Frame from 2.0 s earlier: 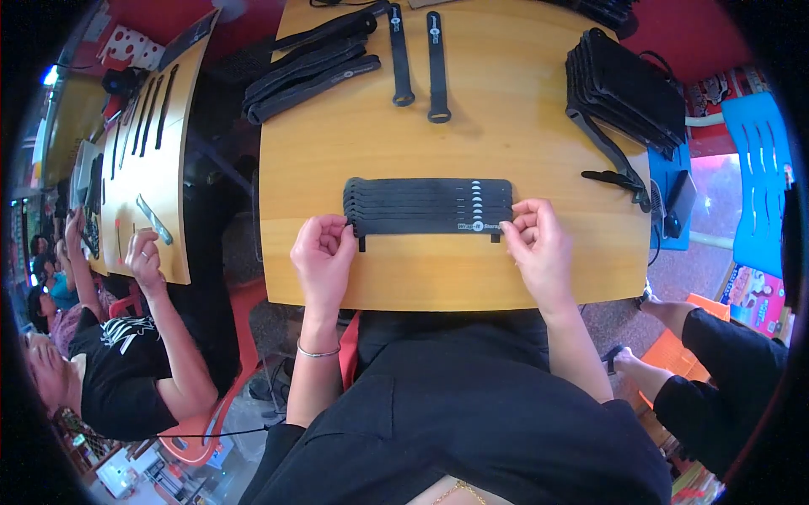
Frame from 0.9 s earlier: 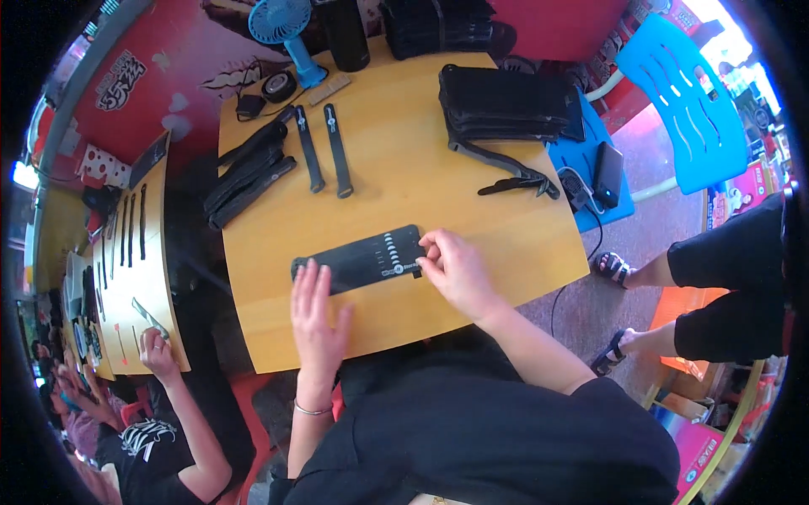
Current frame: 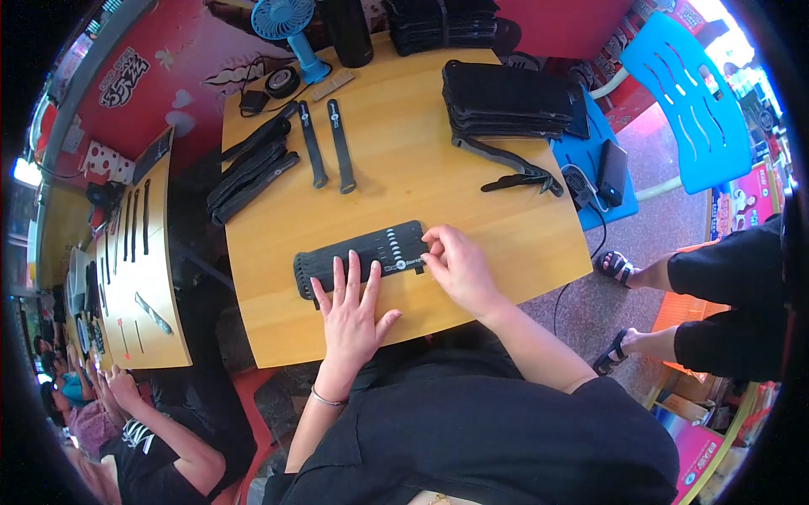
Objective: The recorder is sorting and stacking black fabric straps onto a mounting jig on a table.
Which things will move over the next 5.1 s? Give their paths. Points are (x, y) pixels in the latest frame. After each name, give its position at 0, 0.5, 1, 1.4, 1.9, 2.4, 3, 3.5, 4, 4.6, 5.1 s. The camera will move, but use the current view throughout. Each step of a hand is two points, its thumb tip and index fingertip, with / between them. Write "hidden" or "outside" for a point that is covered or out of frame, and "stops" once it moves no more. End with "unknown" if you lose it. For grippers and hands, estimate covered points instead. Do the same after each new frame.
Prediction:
bundle of black fabric straps: (513, 162) (513, 162) (507, 157) (499, 182) (490, 192) (474, 209) (475, 229) (407, 243) (387, 251) (406, 255) (407, 252)
right hand: (431, 255)/(435, 238) (432, 254)/(435, 241) (517, 160)/(522, 148) (502, 181)/(506, 167) (474, 185)/(484, 170) (467, 204)/(472, 187) (476, 221)/(457, 205) (480, 153)/(421, 174) (457, 212)/(410, 175) (440, 194)/(433, 187) (443, 191)/(442, 186)

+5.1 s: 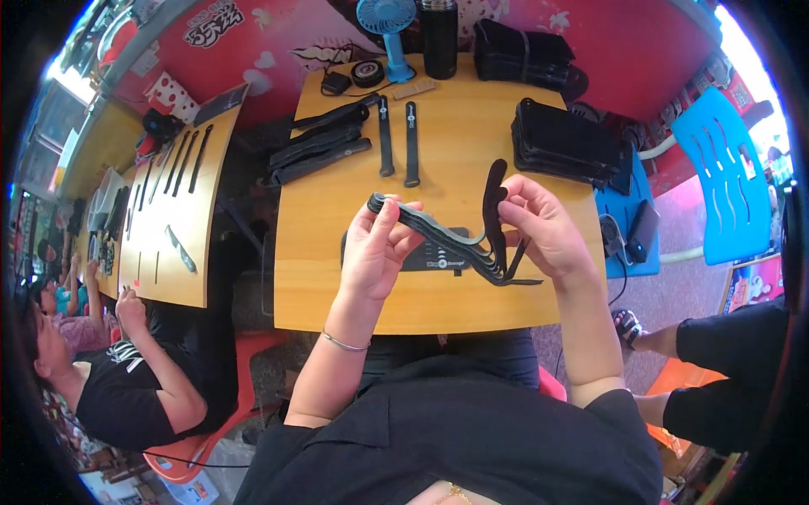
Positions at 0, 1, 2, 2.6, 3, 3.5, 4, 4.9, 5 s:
bundle of black fabric straps: (458, 246) (324, 170) (343, 175) (403, 200) (432, 221) (478, 232) (546, 228) (563, 245) (563, 245)
left hand: (384, 198)/(399, 196) (275, 212)/(283, 198) (281, 207)/(290, 196) (330, 210)/(325, 188) (377, 222)/(361, 183) (432, 237)/(421, 189) (435, 249)/(434, 220) (374, 252)/(377, 246) (375, 253)/(377, 247)
right hand: (503, 201)/(503, 196) (515, 230)/(511, 227) (502, 234)/(501, 237) (509, 225)/(500, 206) (515, 218)/(492, 193) (535, 253)/(524, 221) (584, 251)/(578, 226) (605, 257)/(597, 235) (604, 256)/(598, 235)

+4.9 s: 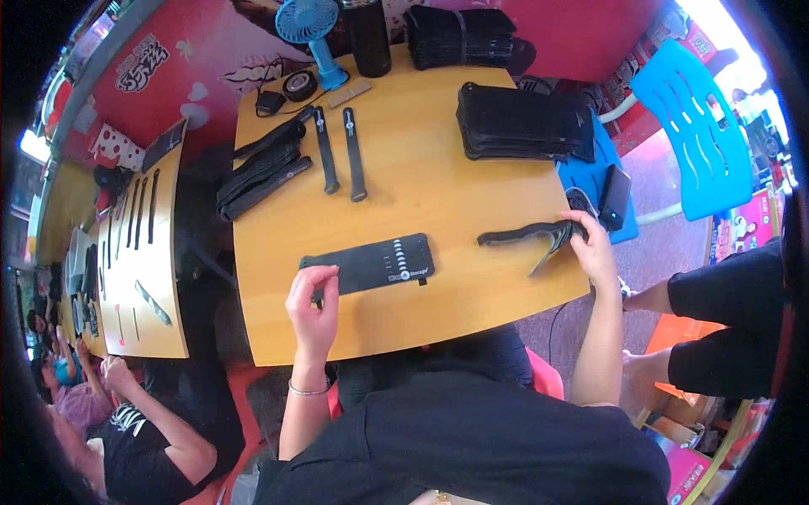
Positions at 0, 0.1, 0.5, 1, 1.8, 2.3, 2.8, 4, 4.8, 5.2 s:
thin black tie band: (532, 80) (532, 80) (532, 80) (534, 84) (611, 2) (610, 89) (452, 231) (404, 257) (393, 308) (396, 302)
left hand: (334, 275)/(336, 269) (335, 277)/(336, 270) (436, 201)/(439, 176) (541, 150)/(545, 110) (534, 141)/(548, 78) (37, 289)/(37, 319) (448, 284)/(459, 260) (399, 300)/(352, 230) (384, 313)/(348, 234) (385, 308)/(348, 236)
right hand: (580, 235)/(569, 213) (579, 234)/(569, 213) (579, 107)/(578, 95) (537, 79)/(542, 76) (649, 23)/(639, 21) (674, 130)/(662, 115) (527, 218)/(504, 217) (414, 288)/(414, 259) (413, 302)/(407, 292) (409, 303)/(393, 284)

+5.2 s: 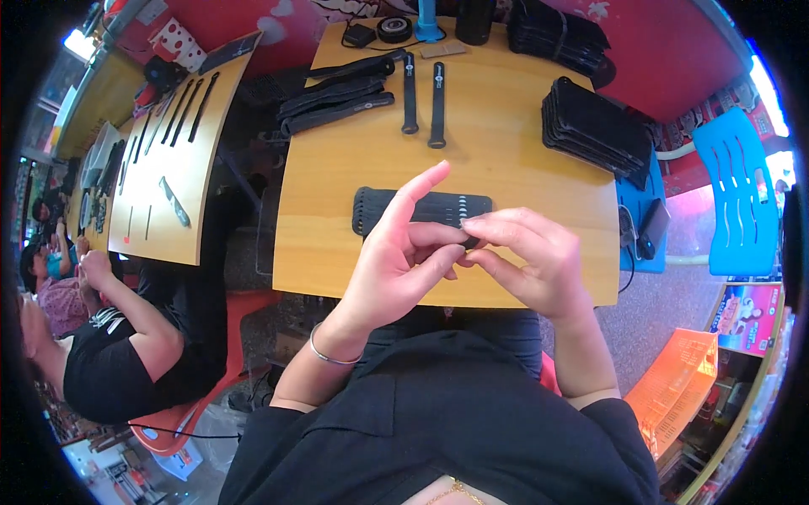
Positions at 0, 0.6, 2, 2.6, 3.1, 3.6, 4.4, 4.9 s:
thin black tie band: (470, 242) (471, 230) (440, 243) (497, 223) (169, 302) hidden hidden hidden
black strap with white logo: (439, 104) (439, 104) (439, 104) (439, 104) (439, 104) (439, 104) (438, 104) (470, 130)
left hand: (459, 245)/(442, 164) (457, 237)/(440, 155) (460, 244)/(462, 230) (443, 276)/(460, 278) (125, 297)/(142, 296) (256, 228)/(258, 222) (431, 156)/(430, 145) (447, 153)/(443, 148)
right hand: (482, 247)/(477, 221) (484, 227)/(491, 218) (451, 246)/(458, 219) (579, 157)/(572, 158) (523, 179)/(505, 182) (576, 173)/(562, 170) (454, 113)/(438, 98) (465, 144)/(461, 131)

